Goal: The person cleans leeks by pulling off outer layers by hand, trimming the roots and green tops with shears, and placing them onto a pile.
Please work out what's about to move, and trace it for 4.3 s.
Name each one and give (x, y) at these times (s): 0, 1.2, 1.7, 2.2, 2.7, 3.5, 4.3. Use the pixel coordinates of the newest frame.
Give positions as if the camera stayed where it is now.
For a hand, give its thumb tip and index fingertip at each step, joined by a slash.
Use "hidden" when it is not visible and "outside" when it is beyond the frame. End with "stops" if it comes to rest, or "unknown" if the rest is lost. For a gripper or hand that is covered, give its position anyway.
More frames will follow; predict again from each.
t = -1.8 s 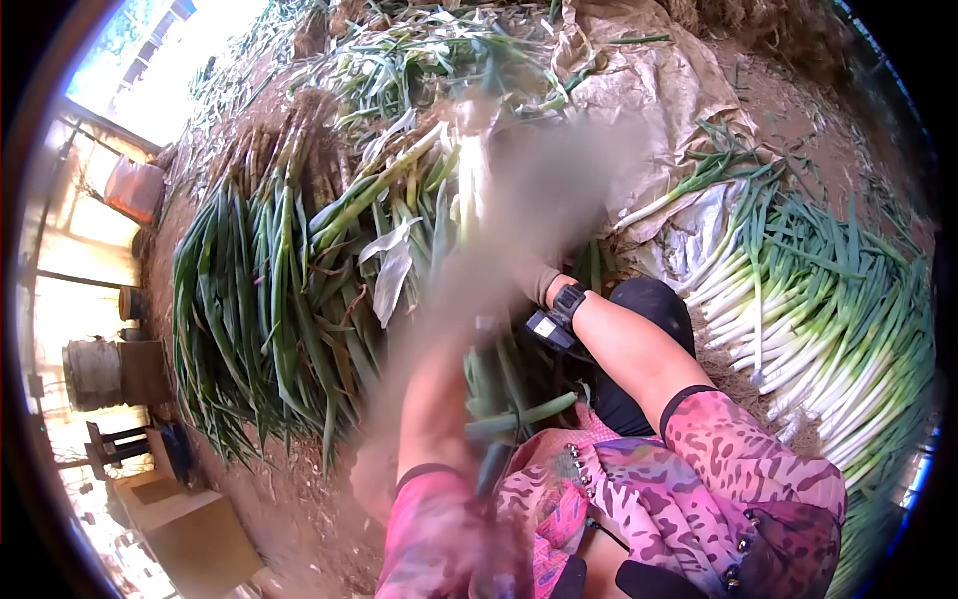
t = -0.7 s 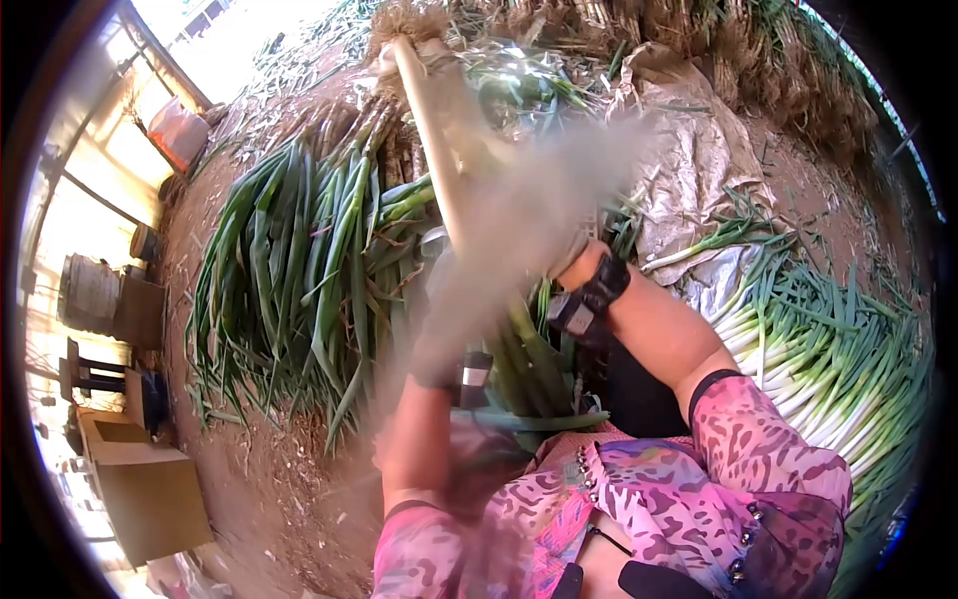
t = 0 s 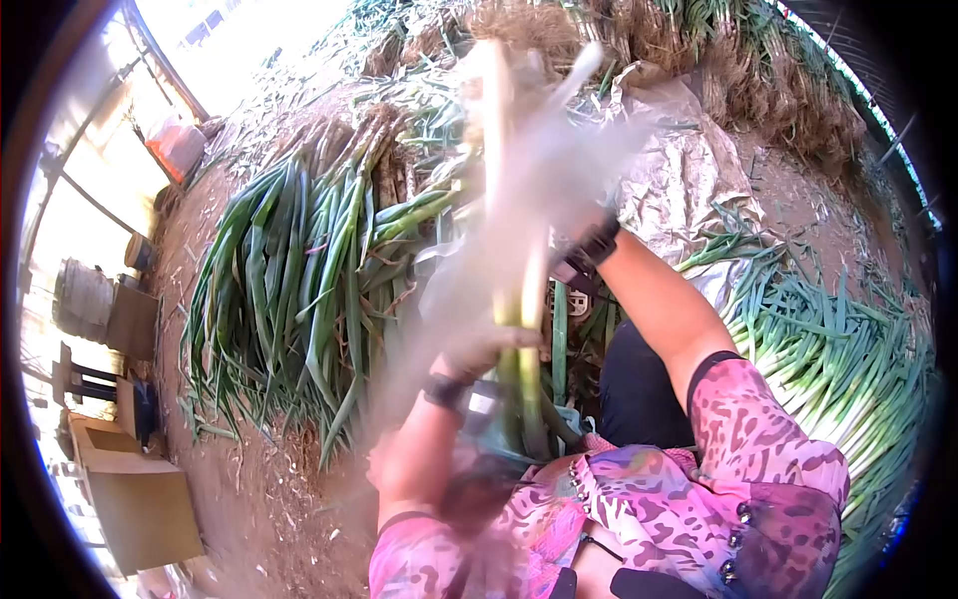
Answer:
bunch of white-stemmed leeks: (516, 297) (524, 302) (519, 302) (521, 300) (499, 300) (509, 305) (255, 290)
handful of leek peelings: hidden hidden (650, 37) (532, 145) (638, 57) (676, 70) (573, 363)
left hand: (531, 336)/(541, 329) (538, 320)/(552, 314) (528, 328)/(537, 330) (531, 324)/(542, 323) (515, 335)/(528, 340) (518, 344)/(533, 347) (228, 265)/(228, 238)
right hand: (492, 179)/(508, 140) (554, 205)/(536, 188) (656, 33)/(651, 25) (536, 175)/(525, 168) (626, 93)/(624, 95) (637, 87)/(632, 67) (554, 361)/(552, 365)

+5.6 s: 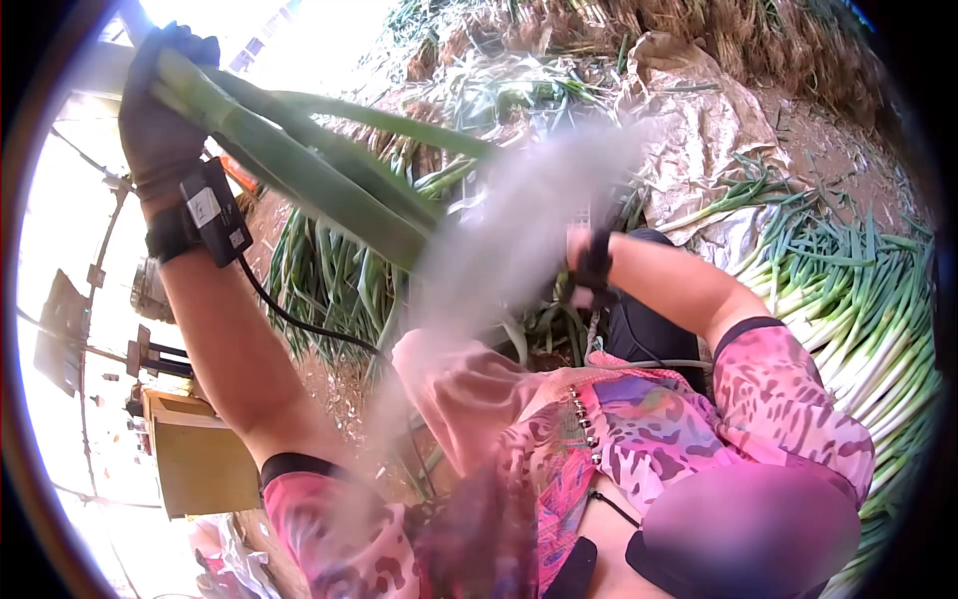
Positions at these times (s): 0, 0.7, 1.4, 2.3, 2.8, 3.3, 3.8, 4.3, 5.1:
bunch of white-stemmed leeks: (225, 112) (517, 113) (682, 192) (877, 472) (867, 493) (870, 493) hidden hidden hidden
thin small leek: hidden hidden hidden hidden hidden hidden (546, 207) (546, 207) (563, 226)
left hand: (160, 57)/(184, 35) (555, 110)/(554, 125) (678, 230)/(675, 220) (661, 182)/(664, 176) (588, 263)/(587, 261) (668, 315)/(672, 308) (582, 311)/(589, 319) (540, 270)/(536, 269) (553, 236)/(551, 234)
right hand: (485, 263)/(464, 231) (627, 57)/(610, 55) (705, 180)/(708, 160) (884, 467)/(882, 478) (866, 486)/(871, 499) (863, 480)/(868, 492) (663, 280)/(661, 263) (545, 232)/(559, 226) (547, 173)/(552, 173)

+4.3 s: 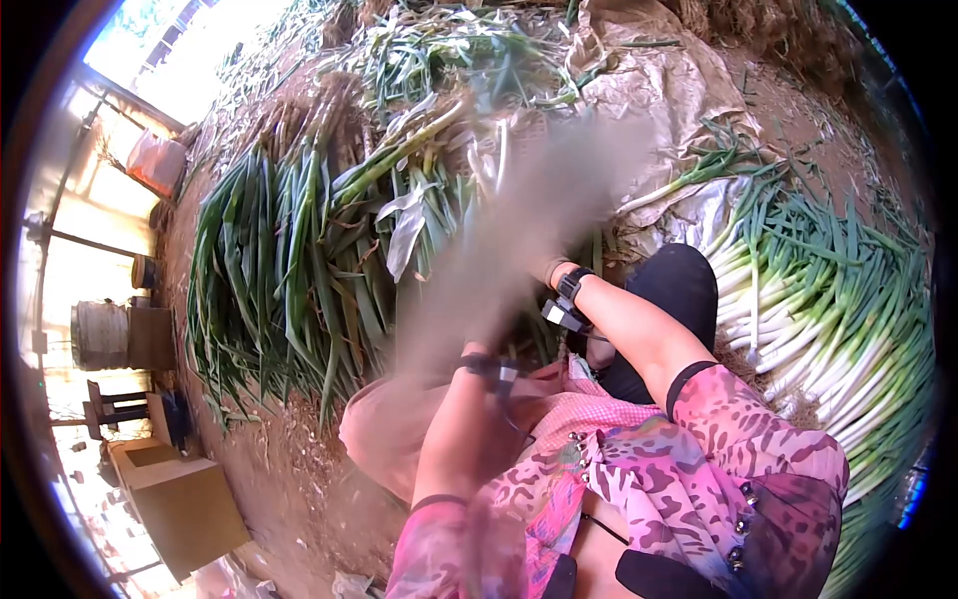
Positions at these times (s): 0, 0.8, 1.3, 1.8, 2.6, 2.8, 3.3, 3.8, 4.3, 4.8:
bundle of unpeeled leeks: (307, 240) (307, 240) (307, 240) (307, 205) (342, 200) (365, 197) (375, 203) (408, 209) (415, 208) (405, 212)
thin small leek: (500, 187) (525, 226) (503, 195) stops
left hand: (504, 293)/(498, 289) (518, 248)/(513, 242) (268, 185)/(262, 190) (271, 194)/(256, 204) (304, 196)/(301, 197) (335, 183)/(323, 180) (303, 160)/(309, 173) (336, 203)/(319, 202) (355, 206)/(343, 203) (482, 242)/(463, 216)
right hand: (507, 243)/(523, 231) (503, 161)/(508, 158) (440, 152)/(442, 144) (337, 143)/(340, 136) (297, 160)/(308, 152) (336, 151)/(349, 144) (322, 153)/(328, 143) (379, 195)/(375, 186) (417, 208)/(398, 199) (558, 365)/(570, 350)

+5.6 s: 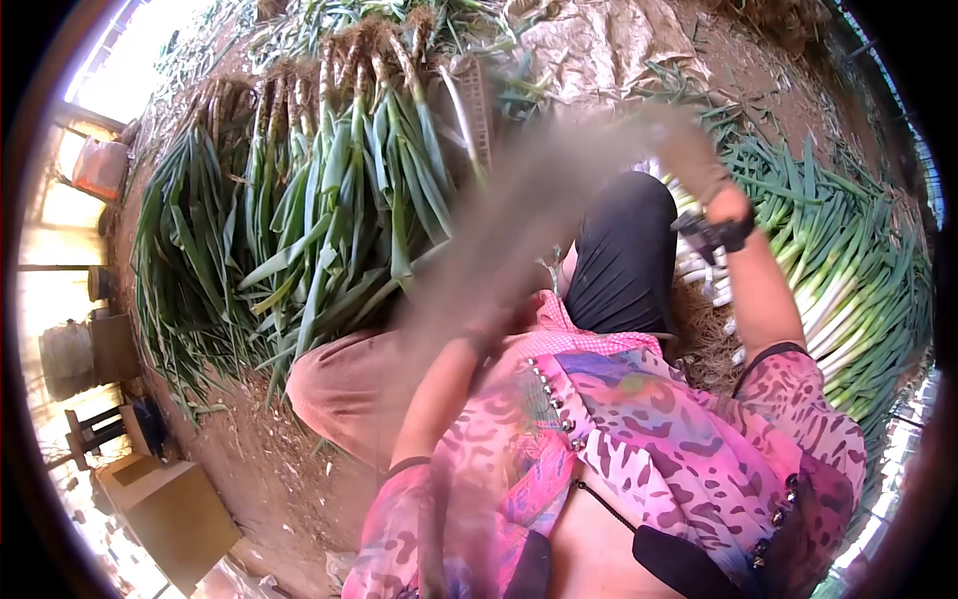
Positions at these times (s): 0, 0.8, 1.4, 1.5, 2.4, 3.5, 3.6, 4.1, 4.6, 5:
metal hand tool with hose: hidden (533, 239) (492, 209) (493, 210) (501, 213) (490, 210) (489, 209) (479, 179) (482, 173) (477, 147)
single leek: (431, 142) (431, 142) (431, 142) (431, 142) (453, 167) (448, 175) (446, 174) (452, 180) (461, 180) (465, 175)
left hand: (526, 323)/(500, 313) (553, 252)/(555, 251) (444, 157)/(427, 144) (439, 142)/(424, 135) (450, 177)/(471, 179) (429, 176)/(461, 187) (424, 175)/(459, 183) (452, 188)/(458, 190) (442, 181)/(474, 188) (451, 173)/(486, 190)
right hand: (635, 132)/(641, 118) (521, 221)/(520, 225) (492, 221)/(500, 195) (484, 210)/(486, 162) (510, 238)/(506, 201) (496, 232)/(497, 210) (489, 227)/(490, 208) (443, 172)/(445, 156) (475, 176)/(477, 160) (445, 136)/(456, 130)

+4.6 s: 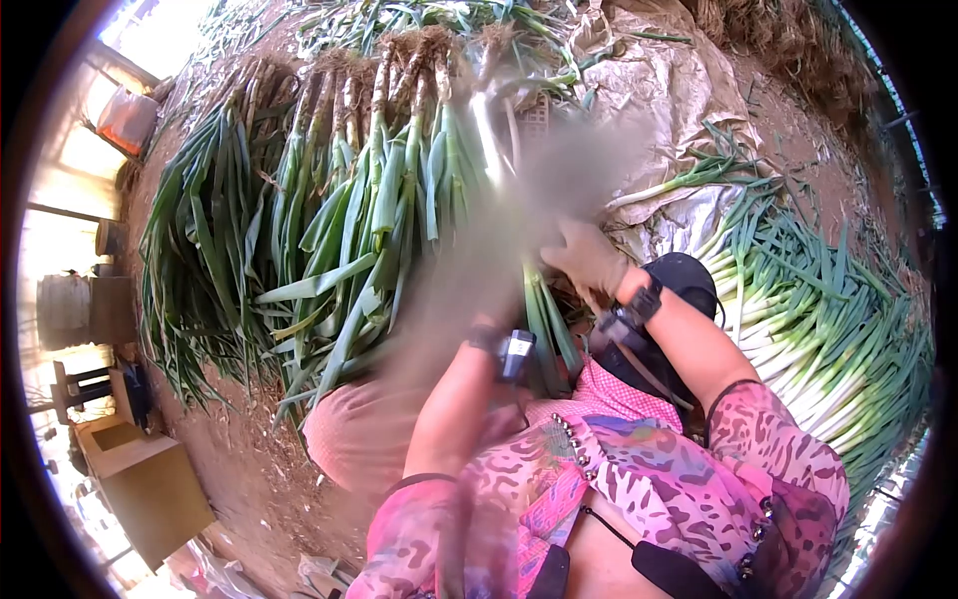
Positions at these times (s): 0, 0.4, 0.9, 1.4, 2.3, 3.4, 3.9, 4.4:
metal hand tool with hose: (551, 243) (550, 213) (551, 238) (546, 237) (552, 294) (540, 279) (539, 219) (536, 256)
single leek: (446, 135) (446, 135) (446, 135) (452, 150) (485, 207) (473, 239) (518, 237) (517, 253)
single leek: hidden hidden hidden hidden (414, 146) (414, 146) (414, 146) (403, 169)
left hand: (505, 241)/(535, 252) (517, 236)/(548, 257) (539, 253)/(531, 261) (469, 192)/(452, 184) (537, 276)/(487, 247) (482, 286)/(483, 254) (547, 294)/(513, 266) (409, 212)/(386, 193)
right hand: (544, 246)/(546, 226) (520, 195)/(529, 186) (531, 233)/(541, 218) (539, 250)/(550, 236) (562, 336)/(563, 307) (540, 302)/(539, 279) (512, 210)/(518, 202) (532, 278)/(542, 261)

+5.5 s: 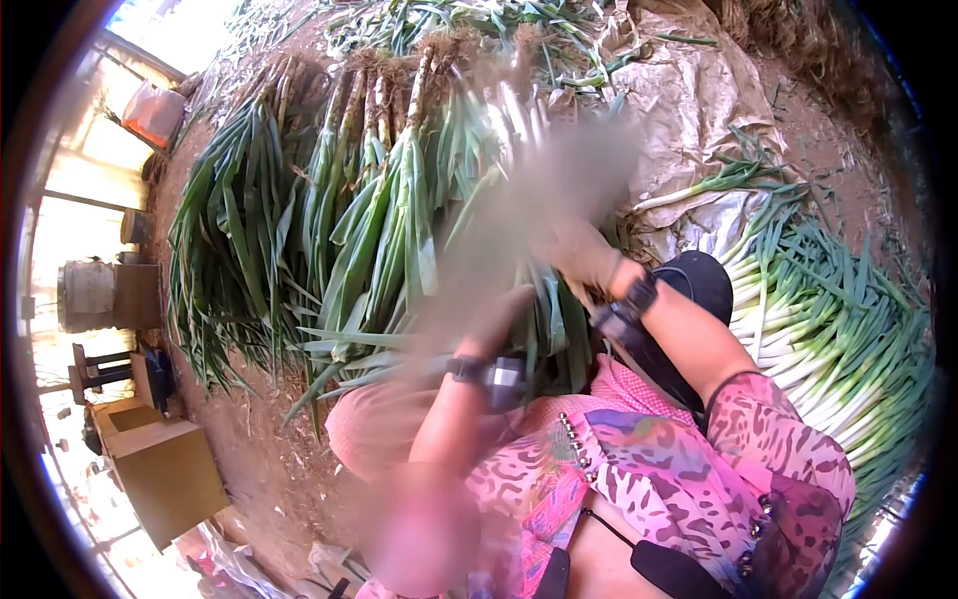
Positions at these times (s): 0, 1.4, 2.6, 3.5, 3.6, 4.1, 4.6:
metal hand tool with hose: (548, 237) (564, 258) (567, 274) (566, 235) (567, 226) (559, 229) (565, 238)
single leek: (410, 157) (414, 175) (520, 226) (539, 246) stops
left hand: (529, 289)/(530, 284) (430, 216)/(407, 214) (548, 257)/(540, 247) (567, 289)/(525, 271) (564, 288)/(517, 266) (565, 282)/(540, 252) (499, 222)/(492, 209)
right hand: (537, 250)/(534, 228) (565, 280)/(572, 263) (564, 293)/(573, 267) (534, 221)/(542, 210) (530, 208)/(538, 197) (552, 242)/(563, 228) (560, 258)/(574, 246)

